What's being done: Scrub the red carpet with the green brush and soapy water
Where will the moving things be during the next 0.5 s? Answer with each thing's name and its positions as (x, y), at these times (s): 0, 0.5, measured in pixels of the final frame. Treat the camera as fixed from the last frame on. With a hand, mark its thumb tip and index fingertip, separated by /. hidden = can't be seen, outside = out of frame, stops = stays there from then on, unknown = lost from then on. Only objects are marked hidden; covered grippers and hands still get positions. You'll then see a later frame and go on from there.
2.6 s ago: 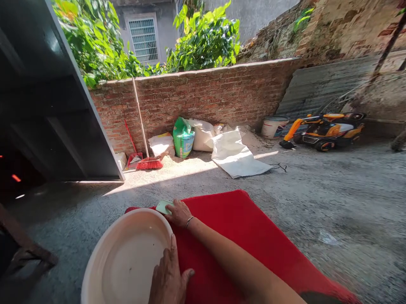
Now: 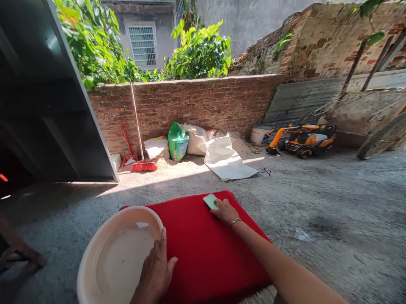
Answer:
light green scrub brush: (212, 202) (223, 201)
right hand: (212, 210)/(208, 202) (220, 208)/(221, 204)

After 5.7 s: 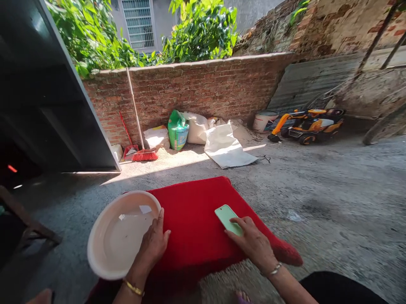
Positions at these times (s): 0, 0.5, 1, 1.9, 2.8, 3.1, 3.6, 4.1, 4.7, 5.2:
light green scrub brush: (229, 220) (177, 244) (188, 227) (249, 205) (203, 211) (247, 207) (183, 226) (227, 210) (188, 237) (237, 221)
right hand: (228, 228)/(226, 224) (183, 261)/(176, 250) (190, 236)/(188, 230) (243, 208)/(246, 210) (203, 220)/(202, 217) (243, 211)/(245, 213) (185, 239)/(183, 232) (228, 217)/(227, 217) (191, 252)/(188, 243) (237, 230)/(236, 230)

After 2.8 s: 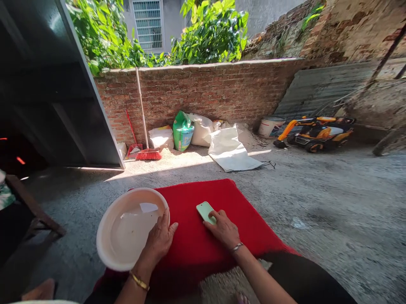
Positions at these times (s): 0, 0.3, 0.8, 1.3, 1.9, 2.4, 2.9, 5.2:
light green scrub brush: (207, 213) (252, 212) (187, 226) (232, 213) (191, 237) (242, 224) (238, 218) (205, 205)
left hand: (174, 224)/(168, 211) (173, 224)/(169, 211) (171, 225)/(166, 210) (172, 224)/(167, 209) (172, 225)/(167, 209) (173, 224)/(168, 206) (177, 225)/(172, 205) (161, 225)/(160, 219)
right hand: (207, 221)/(206, 219) (248, 215)/(249, 217) (188, 239)/(186, 232) (232, 220)/(231, 220) (194, 252)/(191, 243) (242, 233)/(241, 234) (234, 223)/(234, 224) (205, 213)/(204, 209)

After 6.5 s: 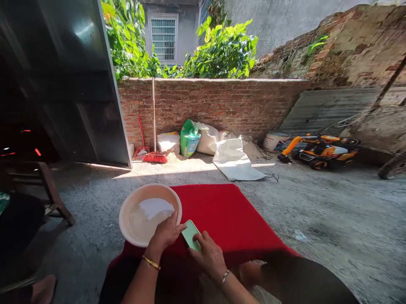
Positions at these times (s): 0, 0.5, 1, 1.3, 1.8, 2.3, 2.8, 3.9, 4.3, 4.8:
light green scrub brush: (192, 236) (215, 229) (253, 231) (225, 223) (244, 223) (195, 217) (230, 217) (212, 209) (212, 209) (199, 211)
right hand: (194, 245)/(193, 241) (216, 239)/(215, 238) (249, 236)/(249, 237) (223, 232)/(223, 231) (238, 227)/(239, 228) (197, 226)/(195, 221) (225, 221)/(227, 222) (209, 212)/(210, 211) (208, 213)/(209, 211) (199, 217)/(198, 214)

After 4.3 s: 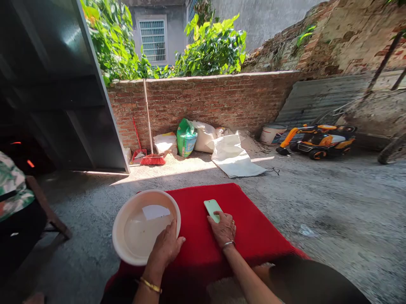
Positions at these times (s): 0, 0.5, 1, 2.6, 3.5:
light green scrub brush: (214, 211) (200, 214) (197, 217) (200, 215) (192, 216)
left hand: (179, 238)/(174, 220) (179, 238)/(174, 220) (179, 239)/(174, 220) (178, 240)/(174, 221) (199, 215)/(183, 205)
right hand: (210, 216)/(211, 213) (200, 221)/(200, 217) (199, 222)/(197, 217) (199, 220)/(199, 215) (221, 210)/(219, 203)

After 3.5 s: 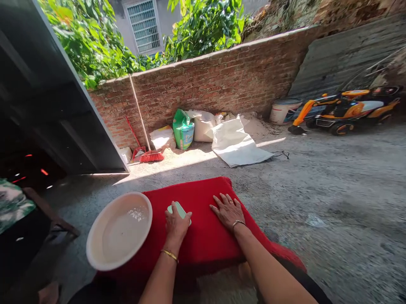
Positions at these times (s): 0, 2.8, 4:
light green scrub brush: (179, 213) (169, 229) (198, 207)
left hand: (185, 211)/(171, 202) (173, 236)/(171, 227) (201, 211)/(197, 204)

